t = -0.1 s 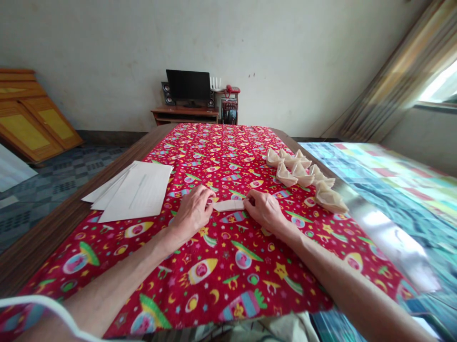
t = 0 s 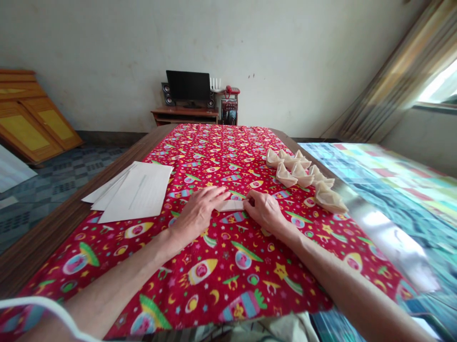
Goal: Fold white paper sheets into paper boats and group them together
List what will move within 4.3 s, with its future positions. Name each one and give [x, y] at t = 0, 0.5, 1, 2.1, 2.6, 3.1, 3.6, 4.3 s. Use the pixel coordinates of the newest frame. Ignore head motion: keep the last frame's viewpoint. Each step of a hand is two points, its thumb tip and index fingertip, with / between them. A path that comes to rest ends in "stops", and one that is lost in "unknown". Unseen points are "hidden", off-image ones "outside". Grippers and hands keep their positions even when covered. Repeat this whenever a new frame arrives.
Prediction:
folded white paper boat: [230, 205] [232, 204] [232, 206] [230, 202] [230, 207] [257, 191] [302, 196] [305, 196]
left hand: [213, 206]/[230, 196] [208, 222]/[236, 208] [204, 221]/[225, 211] [216, 202]/[218, 197] [218, 204]/[223, 202] [215, 202]/[222, 186] [214, 203]/[226, 197] [214, 204]/[226, 200]
right hand: [247, 201]/[247, 204] [238, 213]/[232, 211] [242, 216]/[239, 216] [244, 207]/[243, 209] [241, 211]/[239, 213] [269, 204]/[274, 210] [311, 208]/[315, 217] [312, 206]/[315, 213]

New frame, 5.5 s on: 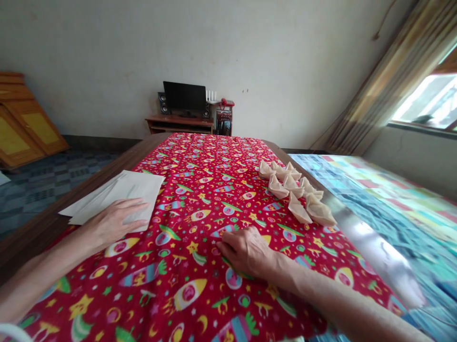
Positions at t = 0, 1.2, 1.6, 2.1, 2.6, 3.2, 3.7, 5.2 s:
white paper sheet: [126, 198] [126, 198] [126, 198] [130, 197] [181, 214] [207, 222] [211, 219] [212, 224]
left hand: [146, 221]/[148, 206] [143, 226]/[148, 213] [141, 223]/[147, 212] [137, 215]/[132, 221] [195, 242]/[196, 249] [182, 247]/[196, 226] [190, 237]/[199, 235] [213, 251]/[223, 234]
right hand: [219, 245]/[229, 250] [220, 248]/[230, 251] [220, 247]/[231, 252] [220, 248]/[230, 251] [217, 250]/[213, 231] [238, 235]/[227, 232] [233, 233]/[230, 240] [232, 221]/[238, 228]

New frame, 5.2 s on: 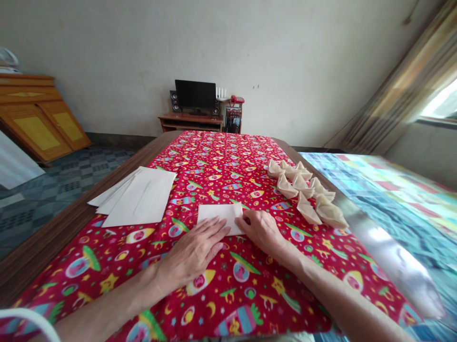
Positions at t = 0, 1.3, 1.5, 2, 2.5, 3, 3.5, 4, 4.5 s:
white paper sheet: [221, 219] [221, 219] [221, 220] [221, 221] [221, 216] [226, 228] [233, 239] [234, 227] [236, 223]
left hand: [221, 245]/[231, 230] [217, 248]/[229, 235] [206, 253]/[221, 237] [190, 253]/[204, 240] [209, 230]/[217, 227] [207, 223]/[223, 215] [212, 239]/[223, 241] [220, 231]/[213, 240] [224, 221]/[214, 229]
right hand: [240, 218]/[245, 225] [227, 263]/[220, 234] [237, 268]/[229, 237] [244, 252]/[235, 239] [226, 236]/[227, 239] [247, 225]/[238, 227] [251, 244]/[244, 240] [253, 239]/[257, 249] [254, 230]/[259, 241]

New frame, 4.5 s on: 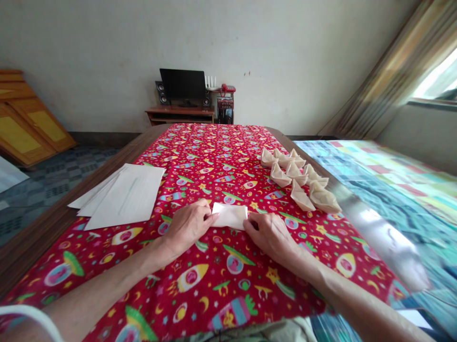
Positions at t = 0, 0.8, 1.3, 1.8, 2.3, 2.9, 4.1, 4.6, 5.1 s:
white paper sheet: [229, 216] [220, 194] [220, 194] [222, 193] [223, 193] [222, 193] [221, 193] [222, 192] [232, 176]
left hand: [217, 214]/[207, 223] [207, 199]/[209, 203] [209, 195]/[203, 205] [210, 194]/[204, 196] [219, 198]/[225, 193] [225, 211]/[230, 199] [206, 210]/[211, 201] [215, 211]/[221, 199] [206, 201]/[215, 180]
right hand: [248, 221]/[253, 231] [240, 201]/[238, 204] [238, 197]/[240, 203] [237, 195]/[240, 197] [237, 195]/[240, 197] [237, 195]/[241, 197] [236, 209]/[232, 209] [235, 195]/[239, 196] [244, 189]/[245, 193]

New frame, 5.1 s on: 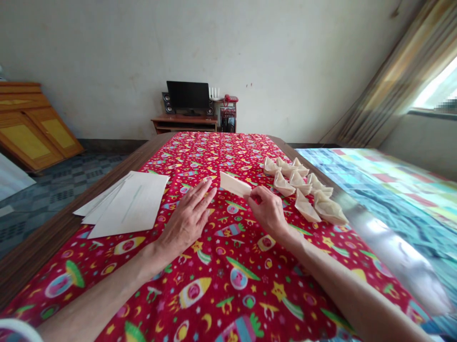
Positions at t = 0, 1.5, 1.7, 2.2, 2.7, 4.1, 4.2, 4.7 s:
white paper sheet: [236, 185] [227, 207] stops
left hand: [209, 210]/[219, 190] [218, 219]/[211, 225] [218, 219]/[211, 225] [218, 220]/[211, 225] [217, 219]/[222, 210] [188, 237]/[208, 229] [195, 234]/[212, 225] [216, 225]/[227, 221]
right hand: [247, 198]/[248, 203] [241, 233]/[235, 227] [241, 233]/[235, 229] [239, 232]/[233, 227] [240, 232]/[236, 231] [240, 231]/[241, 234] [240, 231]/[241, 234] [251, 209]/[240, 200]

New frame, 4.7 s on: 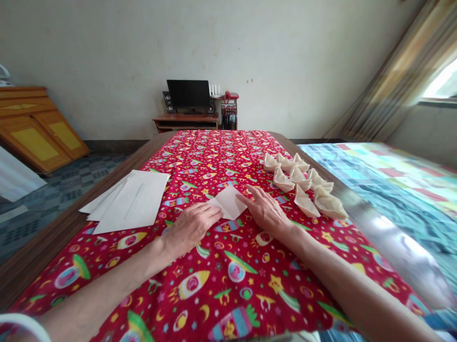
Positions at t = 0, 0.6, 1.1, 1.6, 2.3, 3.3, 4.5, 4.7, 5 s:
left hand: [215, 221]/[226, 217] [200, 229]/[223, 216] [205, 231]/[223, 220] [206, 231]/[225, 219] [210, 233]/[227, 225] [207, 231]/[226, 224] [224, 212]/[227, 190] [223, 212]/[224, 195] [223, 212]/[224, 199]
right hand: [250, 205]/[239, 197] [233, 234]/[226, 232] [228, 213]/[233, 218] [227, 211]/[232, 214] [227, 226]/[218, 219] [229, 234]/[224, 228] [242, 203]/[241, 204] [240, 199]/[237, 199] [242, 199]/[239, 200]

